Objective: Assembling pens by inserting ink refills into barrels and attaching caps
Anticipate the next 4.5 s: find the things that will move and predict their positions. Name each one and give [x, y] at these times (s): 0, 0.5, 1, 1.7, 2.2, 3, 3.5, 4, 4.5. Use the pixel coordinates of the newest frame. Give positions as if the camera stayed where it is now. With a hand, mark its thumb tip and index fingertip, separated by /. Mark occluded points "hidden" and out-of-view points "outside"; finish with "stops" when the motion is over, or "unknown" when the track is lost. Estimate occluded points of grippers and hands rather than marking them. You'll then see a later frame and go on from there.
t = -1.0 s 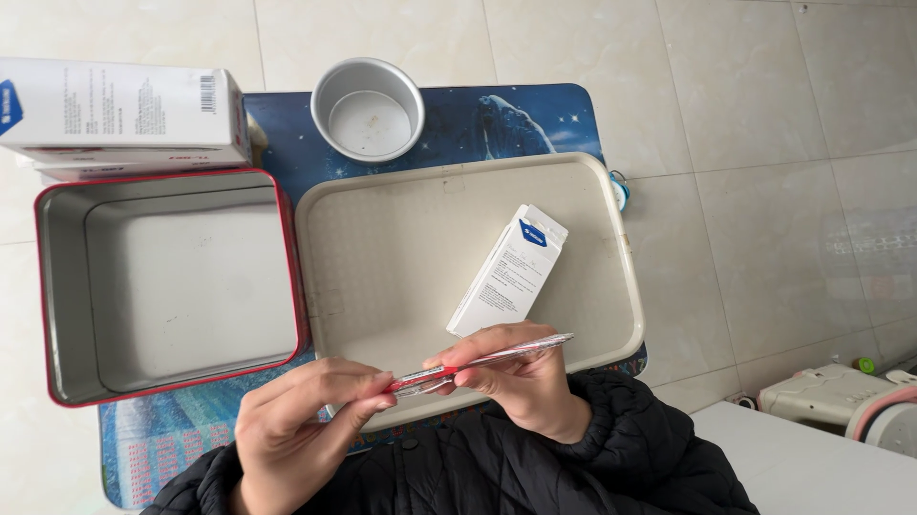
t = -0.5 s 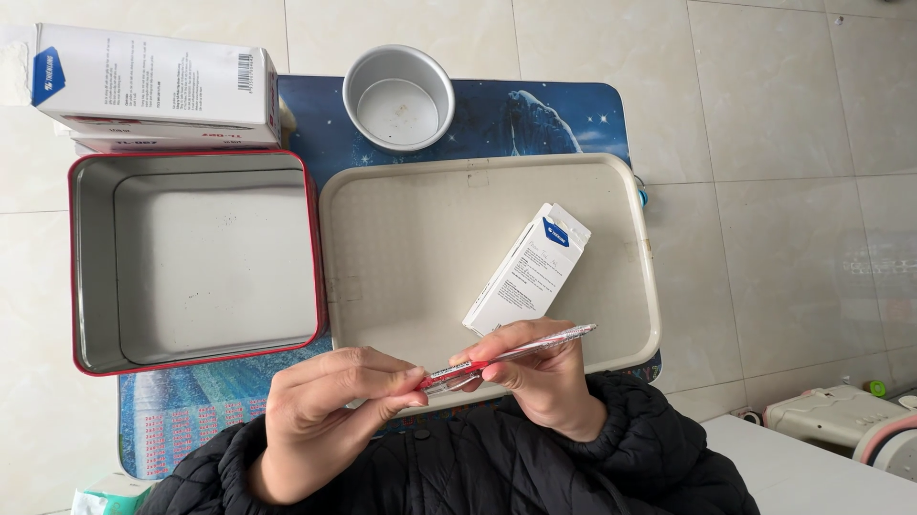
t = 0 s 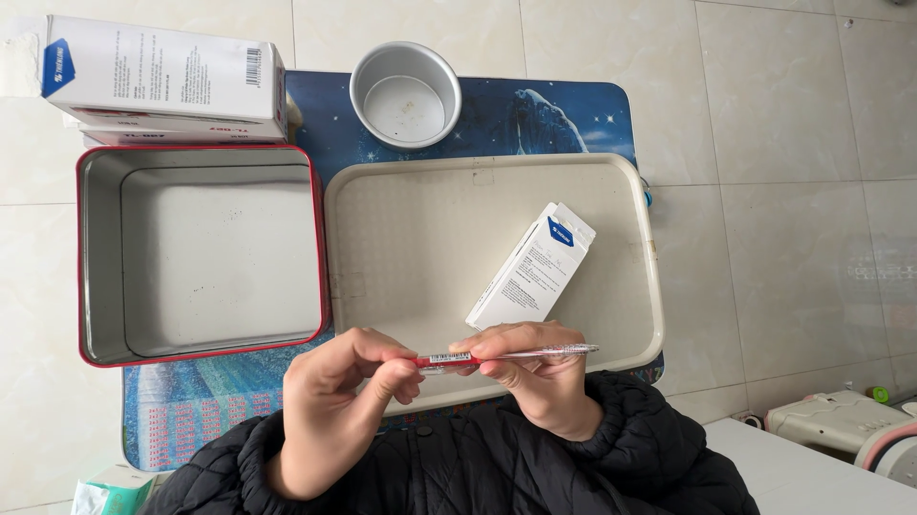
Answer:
clear pen barrel with refill: [509, 355] [532, 318] [523, 346] [480, 349] [501, 320] [497, 317] [499, 322] [500, 312] [477, 336]
red pen clicker cap: [434, 360] [378, 341] [398, 371] [394, 381] [401, 364] [438, 347] [430, 350] [454, 328] [307, 383]
left hand: [407, 361]/[406, 373] [343, 338]/[362, 327] [422, 330]/[444, 341] [370, 316]/[406, 348] [397, 372]/[376, 372] [424, 350]/[420, 352] [444, 351]/[418, 336] [456, 351]/[440, 330] [409, 391]/[405, 363]
right hand: [484, 365]/[478, 356] [526, 320]/[510, 322] [487, 356]/[472, 347] [455, 365]/[442, 353] [513, 319]/[492, 312] [508, 311]/[483, 311] [503, 318]/[479, 319] [498, 310]/[477, 310] [449, 355]/[437, 336]

